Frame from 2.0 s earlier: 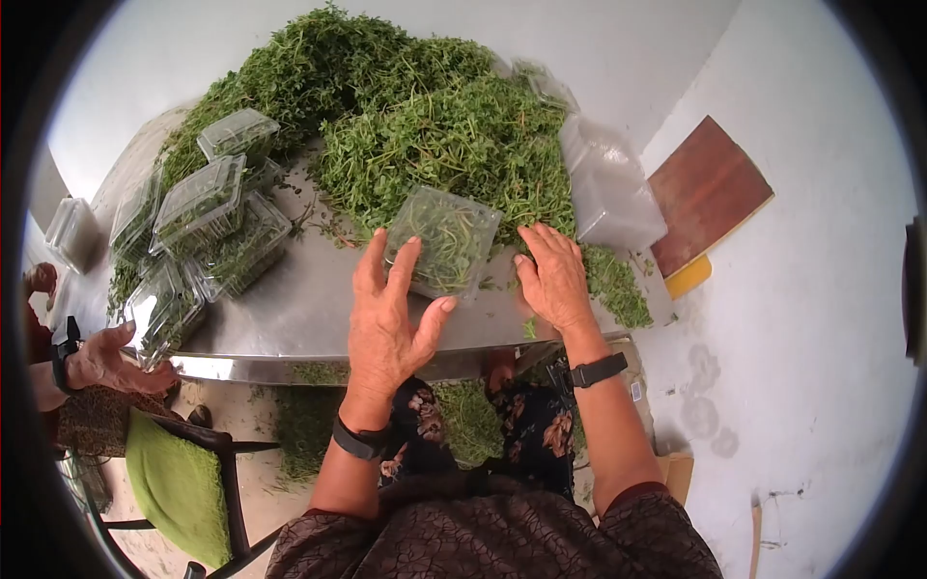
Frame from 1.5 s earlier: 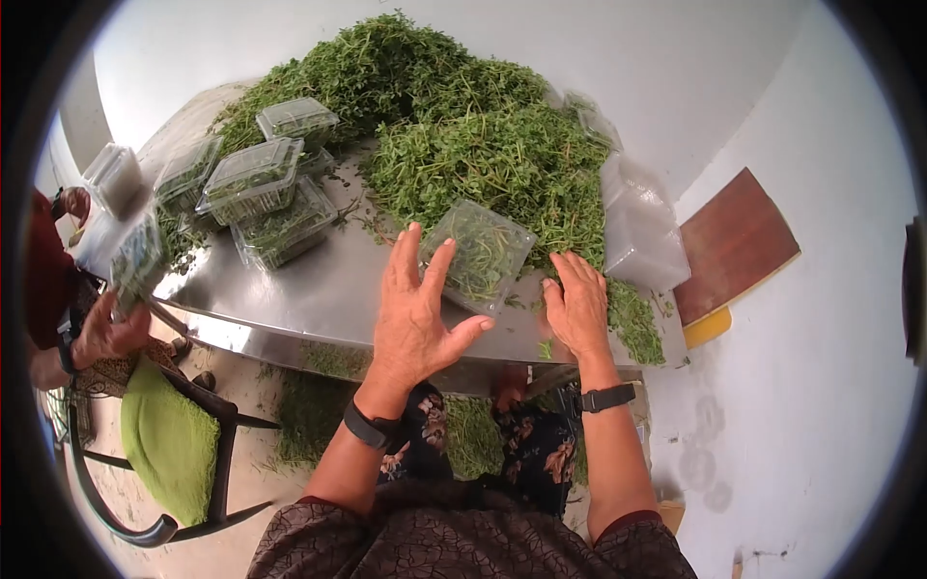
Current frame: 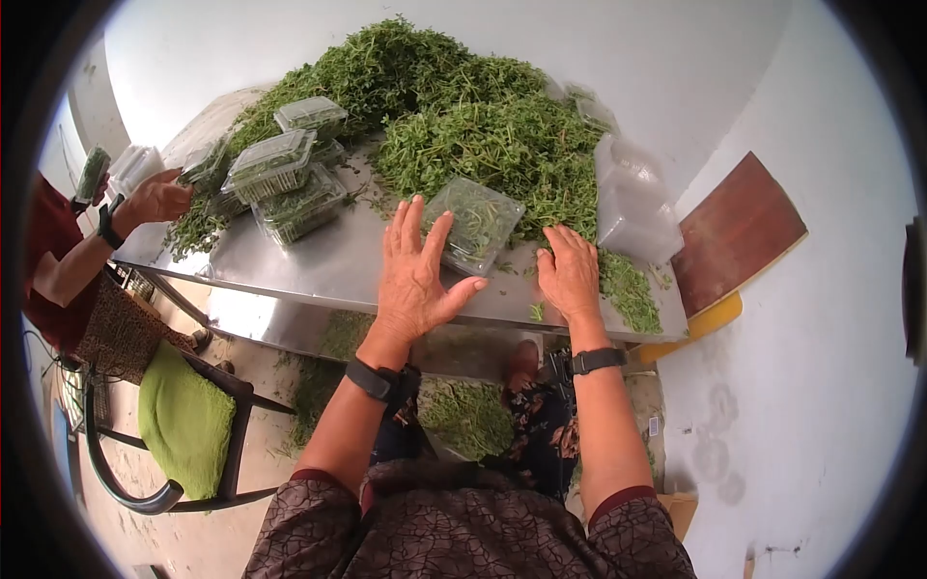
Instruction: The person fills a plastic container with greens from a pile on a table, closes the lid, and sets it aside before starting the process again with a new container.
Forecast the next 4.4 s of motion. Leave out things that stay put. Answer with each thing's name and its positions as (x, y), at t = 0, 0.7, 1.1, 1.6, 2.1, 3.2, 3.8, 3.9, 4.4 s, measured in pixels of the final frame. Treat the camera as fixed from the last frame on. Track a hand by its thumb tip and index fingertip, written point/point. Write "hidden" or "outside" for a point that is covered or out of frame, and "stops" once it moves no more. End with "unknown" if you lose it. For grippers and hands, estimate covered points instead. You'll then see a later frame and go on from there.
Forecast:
clear plastic clamshell container packed with greens: (472, 226) (472, 226) (472, 226) (472, 226) (472, 226) (455, 219) (464, 228) (463, 227) (357, 206)
left hand: (481, 280)/(444, 213) (480, 276)/(441, 208) (490, 281)/(451, 214) (468, 273)/(449, 218) (470, 268)/(443, 211) (434, 250)/(407, 212) (461, 274)/(430, 218) (464, 276)/(431, 218) (315, 276)/(306, 214)

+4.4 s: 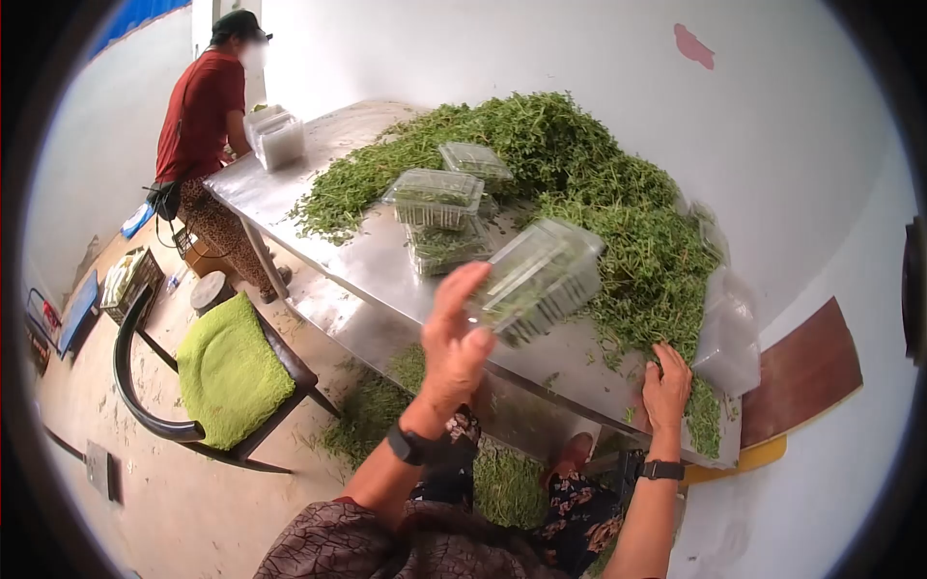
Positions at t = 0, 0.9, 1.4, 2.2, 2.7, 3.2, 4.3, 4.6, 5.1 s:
clear plastic clamshell container packed with greens: (536, 281) (374, 214) stops
left hand: (491, 331)/(483, 267) (371, 248)/(350, 231) (553, 326)/(553, 305) (553, 332)/(545, 317) (556, 332)/(546, 318) (558, 334)/(551, 319) (554, 330)/(547, 315) stops

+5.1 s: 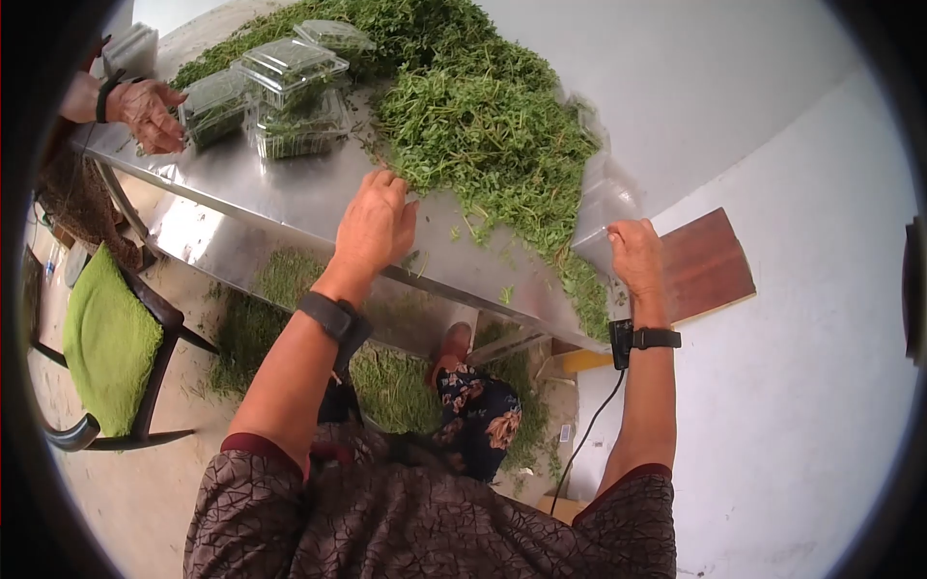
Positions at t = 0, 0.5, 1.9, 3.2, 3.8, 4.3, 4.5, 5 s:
clear hinged plastic clamshell container: (608, 206) (603, 204) (607, 203) (621, 194) (641, 126) (531, 197) (531, 200) (537, 208)
right hand: (613, 235)/(612, 231) (612, 241)/(611, 237) (630, 228)/(631, 223) (649, 197)/(654, 197) (679, 185)/(685, 181) (518, 274)/(526, 268) (519, 279)/(526, 272) (518, 283)/(524, 274)

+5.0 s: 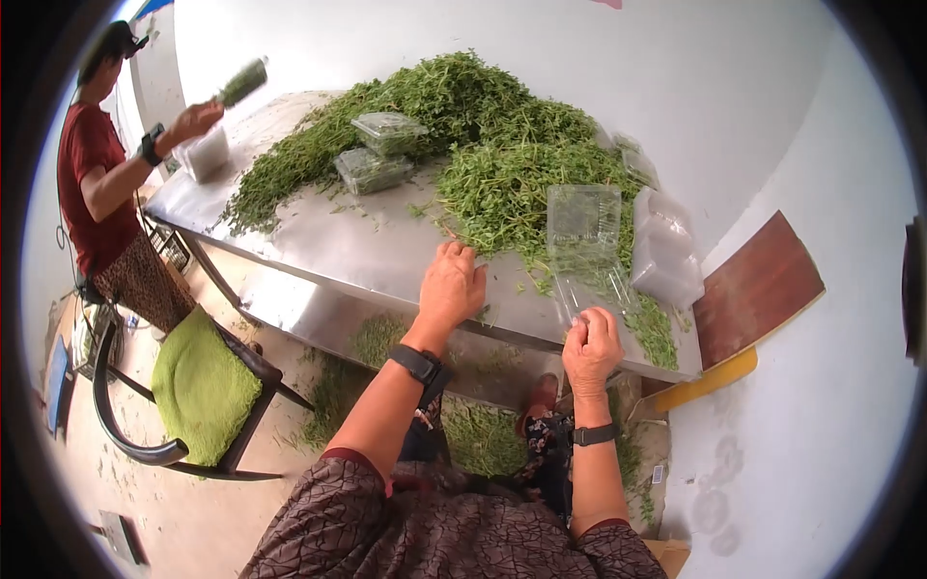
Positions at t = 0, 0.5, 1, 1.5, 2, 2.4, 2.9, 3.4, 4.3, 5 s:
clear hinged plastic clamshell container: (587, 253) (576, 260) (573, 264) (568, 258) (566, 256) (565, 261) (575, 260) (579, 260) (578, 260) (519, 280)
left hand: (480, 269)/(471, 256) (469, 281)/(461, 263) (406, 389)/(408, 375) (423, 433)/(425, 421) (431, 408)/(426, 406) (428, 410)/(429, 410) (434, 420)/(436, 416) (435, 422)/(434, 415) (453, 423)/(451, 417) (469, 389)/(468, 354)
right hand: (580, 324)/(584, 314) (584, 317)/(587, 310) (586, 315)/(589, 309) (594, 315)/(597, 307) (597, 317)/(601, 310) (600, 315)/(603, 309) (593, 318)/(596, 311) (592, 317)/(594, 310) (588, 320)/(591, 314) (573, 320)/(578, 312)

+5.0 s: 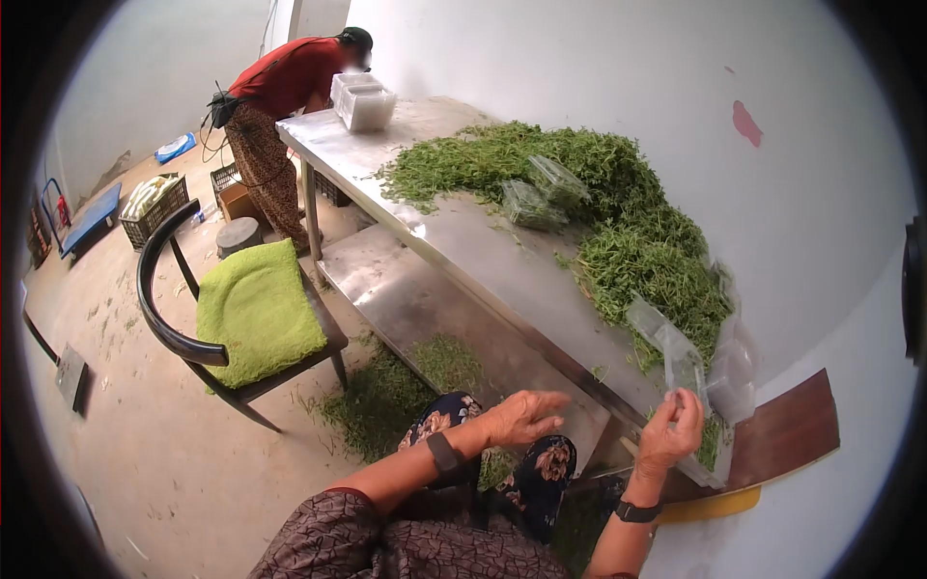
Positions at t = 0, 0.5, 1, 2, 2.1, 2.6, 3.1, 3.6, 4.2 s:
clear hinged plastic clamshell container: (671, 347) (586, 319) (573, 298) (532, 328) (535, 324) (551, 304) (560, 283) stops
left hand: (557, 428)/(564, 399) (583, 426)/(562, 344) (548, 361)/(552, 345) (477, 310)/(505, 291) (480, 300)/(507, 288) (534, 300)/(543, 258) (573, 320)/(561, 320) stops
right hand: (671, 397)/(678, 391) (579, 382)/(585, 374) (540, 348)/(553, 342) (590, 350)/(596, 355) (592, 348)/(591, 355) (602, 330)/(595, 348) (625, 306)/(629, 326) (645, 288)/(649, 259) (718, 274)/(728, 275)

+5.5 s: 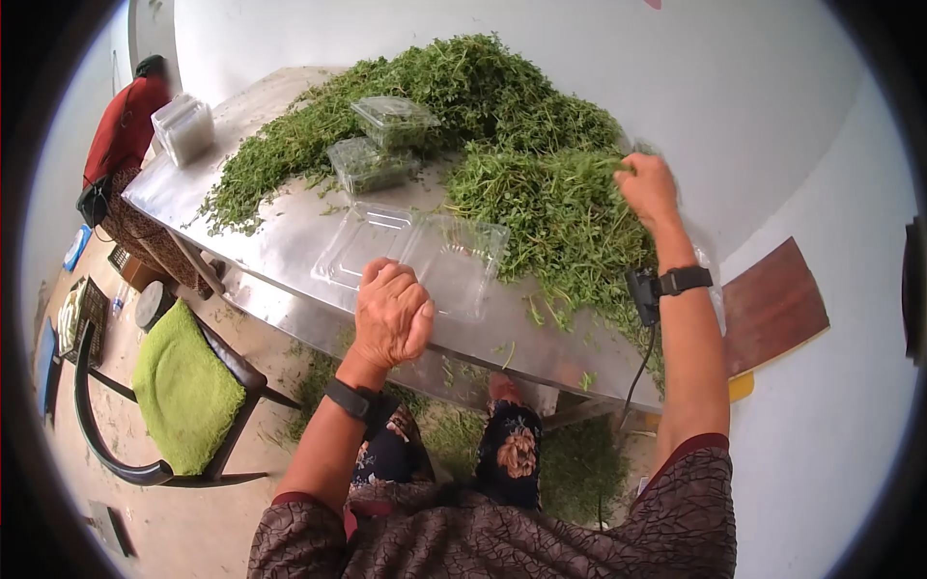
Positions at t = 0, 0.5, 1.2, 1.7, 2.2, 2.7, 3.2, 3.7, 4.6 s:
clear hinged plastic clamshell container: (411, 259) (411, 259) (411, 259) (411, 259) (411, 259) (411, 259) (411, 259) (457, 283) (466, 283)
handful of leafy greens: hidden (627, 225) (646, 232) (572, 189) (480, 261) stops
left hand: (430, 306)/(420, 305) (428, 304)/(419, 304) (434, 305)/(422, 306) (437, 310)/(428, 307) (436, 307)/(430, 281) (440, 305)/(430, 271) (448, 317)/(457, 303) (474, 349)/(502, 325) (507, 306)/(497, 299)
right hand: (616, 174)/(617, 167) (606, 234)/(626, 205) (649, 219)/(659, 226) (575, 170)/(578, 179) (524, 227)/(525, 240) (537, 318)/(528, 315) stops

